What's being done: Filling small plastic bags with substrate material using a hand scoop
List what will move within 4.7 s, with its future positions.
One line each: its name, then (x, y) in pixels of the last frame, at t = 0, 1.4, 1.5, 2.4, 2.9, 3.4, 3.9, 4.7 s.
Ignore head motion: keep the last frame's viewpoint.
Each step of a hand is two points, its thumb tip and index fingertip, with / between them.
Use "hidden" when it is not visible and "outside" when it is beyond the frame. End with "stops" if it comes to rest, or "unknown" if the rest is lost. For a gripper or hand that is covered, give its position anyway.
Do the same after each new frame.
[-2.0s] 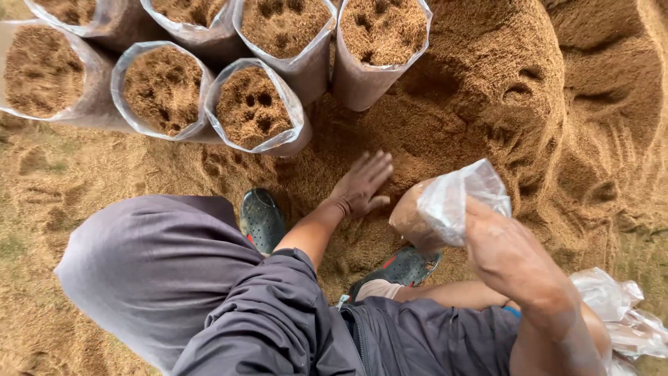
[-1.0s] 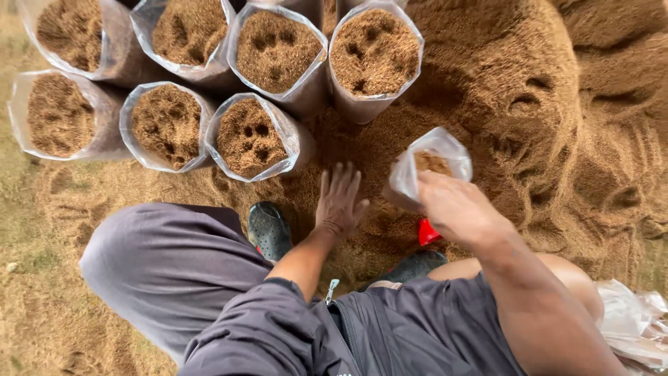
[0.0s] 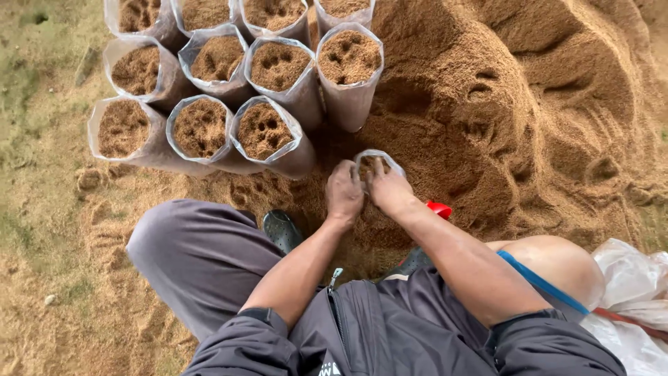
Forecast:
small clear plastic bag partly filled with substrate: (377, 170) (364, 161) (364, 160) (364, 160) (368, 159) (368, 160) stops
red plastic funnel-shaped scoop: (438, 210) (419, 192) (423, 191) (408, 181) (416, 161) (429, 154) (395, 161) (372, 175)
left hand: (355, 170)/(357, 169) (355, 175)/(356, 163) (354, 175)/(354, 163) (356, 173)/(352, 162) (359, 172)/(356, 155) (359, 171)/(355, 150) (358, 173)/(354, 148) (350, 178)/(344, 147)
right hand: (375, 183)/(372, 173) (427, 188)/(429, 181) (431, 184)/(433, 177) (415, 184)/(412, 170) (425, 157)/(421, 160) (431, 159)/(432, 162) (411, 171)/(406, 172) (393, 160)/(376, 162)

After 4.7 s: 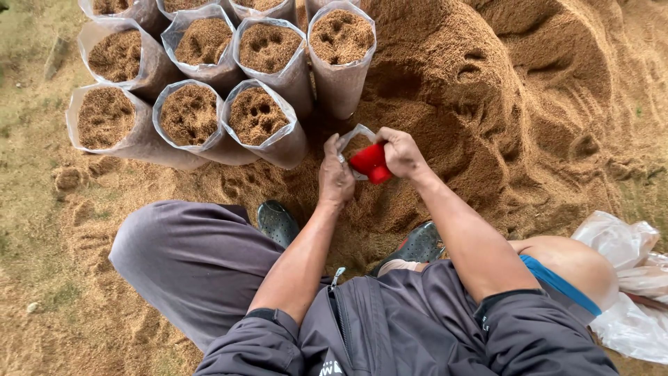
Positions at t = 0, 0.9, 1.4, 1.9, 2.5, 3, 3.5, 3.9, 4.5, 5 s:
small clear plastic bag partly filled with substrate: (357, 148) (362, 153) (364, 157) (370, 154) (373, 158) (375, 160) (374, 165) (381, 168) (375, 168) (375, 168)
red plastic funnel-shaped scoop: (371, 162) (393, 159) (404, 185) stops
left hand: (343, 166)/(336, 132) (351, 164)/(350, 167) (345, 155)/(338, 146) (348, 153)/(349, 143) (358, 160)/(346, 150) (353, 159)/(353, 153) (352, 157)/(354, 155) (356, 159)/(360, 155) (354, 160)/(354, 150) (356, 156)/(353, 145)
right hand: (388, 147)/(370, 148) (385, 149)/(392, 157) (370, 184)/(364, 168) (364, 172)/(358, 155) (366, 181)/(366, 175) (371, 192)/(361, 161) (372, 194)/(372, 193) (371, 194)/(360, 169) (370, 204)/(375, 197) (373, 190)/(374, 190)

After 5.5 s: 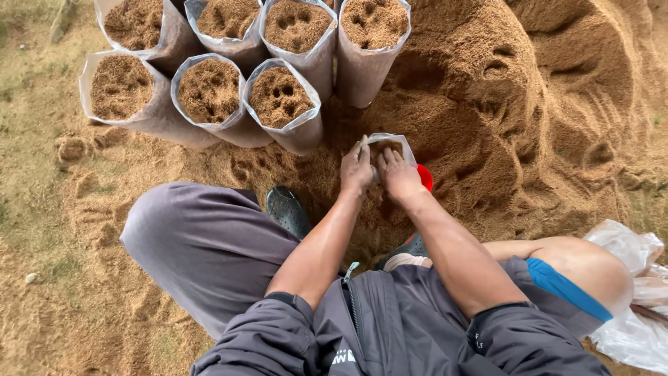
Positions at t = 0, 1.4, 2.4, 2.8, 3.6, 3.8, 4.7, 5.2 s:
small clear plastic bag partly filled with substrate: (388, 155) (379, 153) (387, 151) (385, 153) (389, 153) (388, 156) (373, 165) (382, 152)
red plastic funnel-shaped scoop: (424, 179) (424, 179) (417, 116) (433, 111) (449, 125) (437, 133) (388, 148) (428, 145)
left hand: (365, 145)/(364, 134) (367, 142)/(355, 135) (377, 147)/(354, 143) (379, 150)/(349, 144) (363, 136)/(357, 141) (353, 137)/(358, 143) (334, 137)/(353, 140) (368, 158)/(355, 143)
right hand: (389, 180)/(380, 155) (393, 164)/(387, 147) (414, 131)/(418, 125) (429, 122)/(432, 119) (446, 141)/(442, 141) (437, 150)/(433, 151) (406, 150)/(399, 147) (432, 155)/(432, 154)

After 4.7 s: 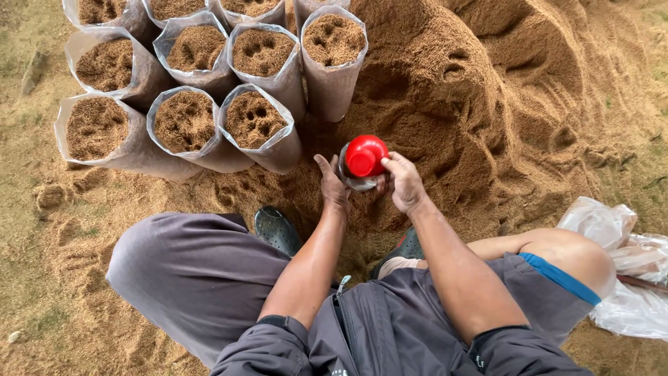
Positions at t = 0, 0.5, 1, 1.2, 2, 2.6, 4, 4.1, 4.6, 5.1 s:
small clear plastic bag partly filled with substrate: (356, 174) (363, 161) (363, 162) (363, 153) (363, 158) (364, 159) (364, 161) (359, 159) (364, 164) (363, 158)
red plastic funnel-shaped scoop: (366, 157) (406, 150) (401, 152) stops
left hand: (315, 152)/(334, 153) (351, 169)/(336, 156) (343, 164)/(338, 154) (347, 160)/(344, 153) (343, 156)/(338, 146) (349, 162)/(339, 151) (347, 164)/(331, 157) (350, 169)/(332, 167) (341, 161)/(343, 159) (344, 166)/(342, 168)
right hand: (384, 157)/(378, 155) (411, 159)/(411, 159) (389, 163)/(390, 153) (363, 171)/(356, 158) (359, 177)/(360, 182) (358, 191)/(355, 169) (362, 195)/(353, 164) (362, 177)/(364, 172) (354, 191)/(348, 175) (357, 179)/(357, 178)

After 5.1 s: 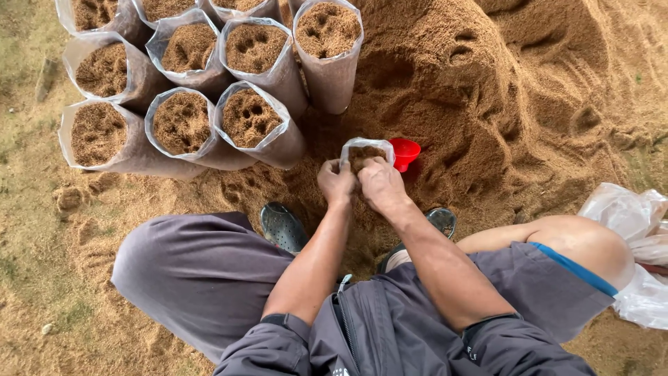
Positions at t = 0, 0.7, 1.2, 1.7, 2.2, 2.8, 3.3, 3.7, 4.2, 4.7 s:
small clear plastic bag partly filled with substrate: (367, 157) (368, 163) (369, 164) (370, 161) (370, 158) (362, 165) stops
red plastic funnel-shaped scoop: (404, 153) (404, 153) (404, 153) (404, 153) (404, 153) (404, 153) (401, 158) (434, 162) (431, 149) (427, 139)
left hand: (349, 165)/(346, 167) (352, 168)/(341, 171) (348, 166)/(348, 165) (349, 171)/(347, 167) (353, 168)/(343, 161) (347, 168)/(339, 167) (356, 170)/(329, 171) (358, 184)/(329, 175) (354, 174)/(330, 173) (343, 162)/(339, 169)
right hand: (362, 178)/(362, 177) (371, 181)/(372, 167) (369, 190)/(358, 186) (365, 181)/(361, 182) (369, 179)/(365, 163) (373, 174)/(364, 166) (408, 171)/(407, 163) (441, 163)/(444, 157) (439, 153)/(439, 150) (432, 155)/(429, 154)

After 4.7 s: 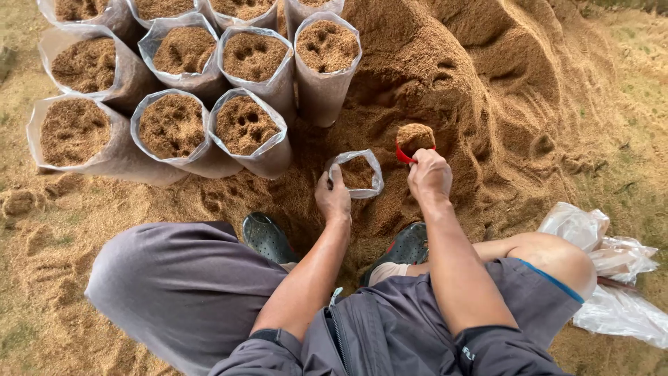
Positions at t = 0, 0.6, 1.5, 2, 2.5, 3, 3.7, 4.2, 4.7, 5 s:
red plastic funnel-shaped scoop: (413, 147) (366, 188) (406, 143) (401, 161) (396, 180) stops
left hand: (335, 166)/(328, 172) (332, 167)/(339, 172) (346, 167)/(334, 176) (346, 185)/(338, 182) (340, 169)/(336, 162) (338, 174)/(338, 176) (340, 176)/(334, 174) (339, 171)/(338, 168) (345, 175)/(342, 176) (344, 176)/(331, 180)
right hand: (417, 163)/(414, 162) (384, 197)/(379, 195) (425, 145)/(418, 143) (374, 174)/(383, 162) (361, 204)/(350, 177) (361, 181)/(360, 187) (359, 179)/(359, 183) (361, 184)/(358, 178) (356, 187)/(352, 183) (366, 182)/(362, 182)

